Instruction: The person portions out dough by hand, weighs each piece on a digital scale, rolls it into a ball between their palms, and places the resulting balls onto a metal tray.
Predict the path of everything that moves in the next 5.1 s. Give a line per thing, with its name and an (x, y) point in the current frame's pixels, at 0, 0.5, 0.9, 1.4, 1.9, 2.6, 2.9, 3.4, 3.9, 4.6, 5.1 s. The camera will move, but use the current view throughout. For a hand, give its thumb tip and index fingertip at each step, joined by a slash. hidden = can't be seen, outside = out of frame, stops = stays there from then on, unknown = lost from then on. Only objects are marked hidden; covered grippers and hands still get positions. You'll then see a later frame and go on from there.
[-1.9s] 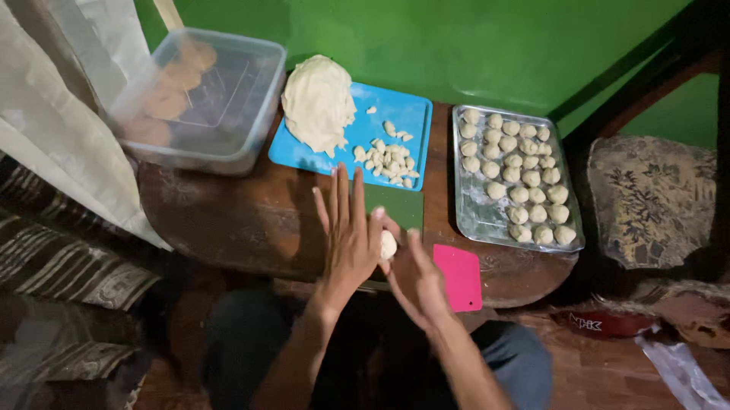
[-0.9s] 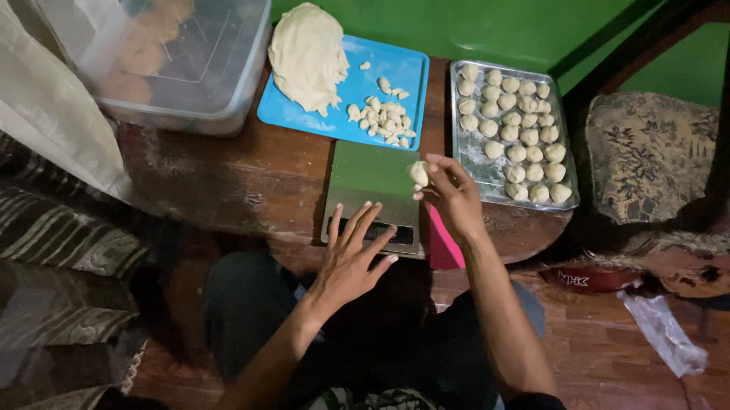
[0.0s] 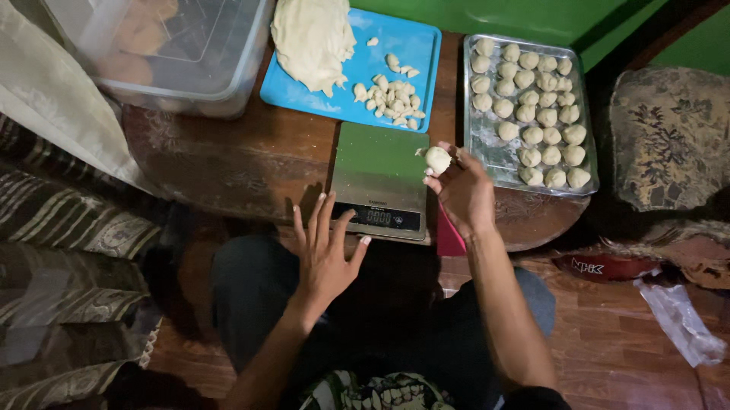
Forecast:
small dough ball: (437, 159) (435, 162) (432, 164) (431, 166) (416, 162) (396, 175) stops
pink plastic dough scraper: (448, 237) (448, 237) (448, 237) (448, 237) (448, 237) (448, 237) (448, 237) (448, 237) (448, 237) (443, 160) (412, 148)
left hand: (370, 245)/(353, 221) (410, 253)/(402, 230) (392, 249)/(381, 216) (412, 252)/(403, 228) (370, 242)/(362, 215) (358, 239)/(358, 219) (349, 237)/(351, 231) (347, 238)/(350, 231) (456, 270)/(460, 264) (402, 194)/(405, 175) (390, 194)/(399, 178)
right hand: (465, 156)/(442, 151) (463, 157)/(438, 153) (456, 162)/(436, 155) (453, 165)/(435, 157) (407, 176)/(416, 155) (408, 151)/(412, 137) (427, 186)/(438, 179) (456, 209)/(458, 199) (471, 246)/(497, 245) (432, 191)/(442, 184) (408, 205)/(417, 200)

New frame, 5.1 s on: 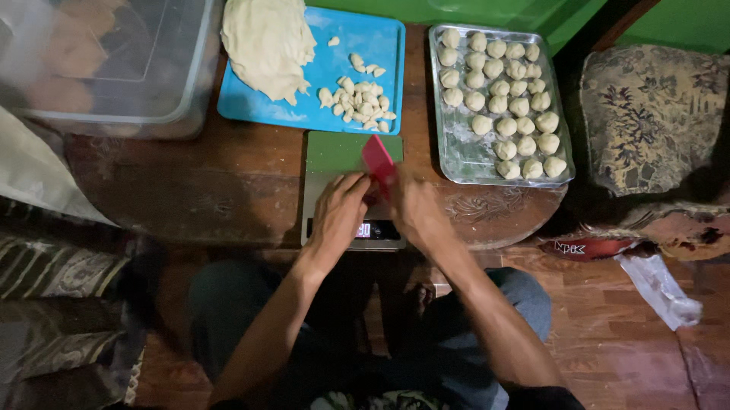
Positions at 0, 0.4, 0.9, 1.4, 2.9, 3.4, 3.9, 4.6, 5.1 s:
small dough ball: (368, 186) (364, 188) (364, 189) (364, 190) (339, 215) (327, 247) (382, 165) (431, 134) (457, 118)
pink plastic dough scraper: (380, 166) (394, 137) (488, 184) (503, 204) (461, 215) (448, 221) (494, 231) (547, 240) (502, 199)
left hand: (365, 205)/(374, 186) (366, 214)/(358, 187) (387, 197)/(396, 194) (376, 69)/(375, 54) (338, 225)/(346, 208) (302, 242)/(330, 249) (410, 161)/(412, 170) (463, 134)/(490, 117) (323, 84)/(332, 61)
right hand: (385, 214)/(395, 206) (405, 144)/(408, 137) (498, 206)/(496, 193) (509, 227)/(507, 224) (481, 233)/(474, 227) (465, 238)/(460, 227) (510, 251)/(502, 239) (565, 263)/(555, 248) (525, 220)/(517, 210)

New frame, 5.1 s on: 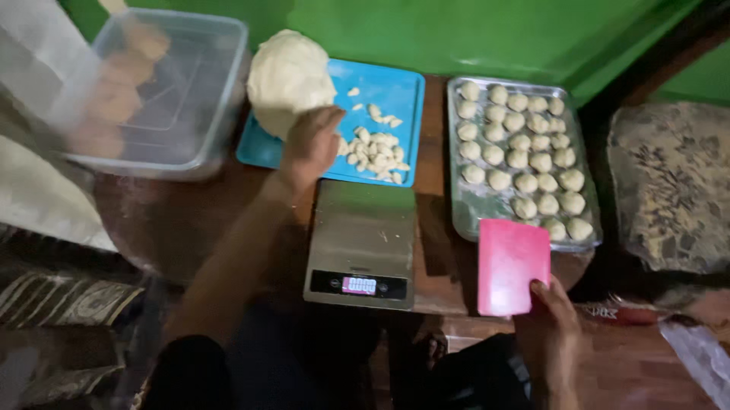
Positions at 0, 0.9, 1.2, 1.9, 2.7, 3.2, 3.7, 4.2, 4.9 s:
pink plastic dough scraper: (513, 266) (454, 273) (440, 270) (448, 265) stops
small dough ball: hidden hidden hidden hidden (347, 163) (327, 267) (354, 274) (368, 268) (387, 259)
left hand: (335, 136)/(345, 115) (295, 147)/(316, 139) (295, 143)/(315, 140) (285, 139)/(293, 100) (283, 113)/(282, 83) (291, 242)/(325, 261) (320, 241)/(316, 186) (401, 303)/(399, 248) (392, 269)/(372, 207)
right hand: (538, 293)/(530, 280) (480, 285)/(468, 275) (450, 266)/(445, 238) (306, 138)/(292, 115) (352, 166)/(347, 158) (418, 276)/(381, 277) (379, 282)/(367, 244) (392, 253)/(382, 224) (398, 212)/(371, 198)

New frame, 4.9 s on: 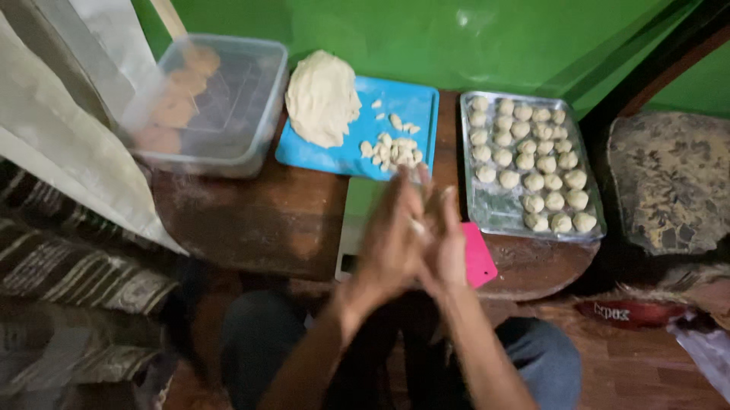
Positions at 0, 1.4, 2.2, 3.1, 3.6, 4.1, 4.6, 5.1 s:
pink plastic dough scraper: (477, 255) (477, 255) (477, 255) (477, 256) (406, 211) (398, 203) (385, 174) (490, 218)
small dough ball: (417, 228) (391, 212) (390, 217) (394, 216) (382, 217) stops
left hand: (425, 230)/(409, 176) (331, 226)/(332, 205) (297, 248)/(305, 252) (392, 234)/(403, 213) (382, 234)/(389, 216) (379, 232)/(385, 222) (387, 238)/(379, 216) (430, 243)/(430, 241)
right hand: (427, 188)/(400, 182) (387, 227)/(387, 204) (499, 262)/(494, 263) (477, 260)/(482, 255) (411, 225)/(416, 227) (407, 231)/(409, 221) (390, 199)/(390, 192) (507, 224)/(502, 216)

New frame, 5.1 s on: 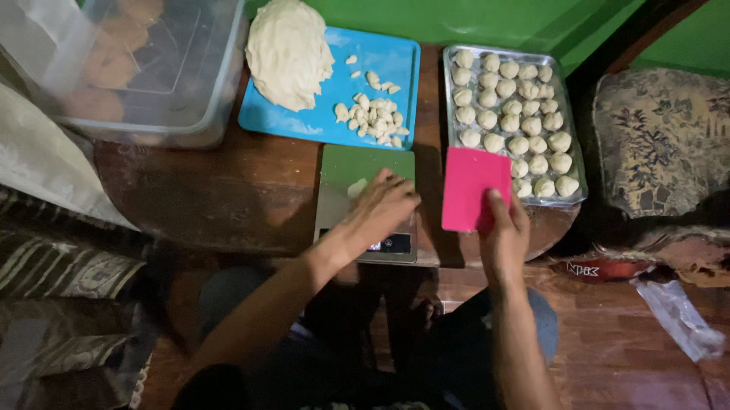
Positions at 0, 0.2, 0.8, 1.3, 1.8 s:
pink plastic dough scraper: (476, 189) (497, 206) (475, 221) (462, 227) (460, 223)
left hand: (413, 216)/(413, 214) (373, 149)/(399, 123) (312, 184)/(314, 199) (307, 220)/(314, 232) (320, 223)/(320, 224)
right hand: (494, 196)/(489, 187) (512, 216)/(508, 213) (490, 231)/(484, 224) (480, 238)/(475, 224) (480, 236)/(476, 224)

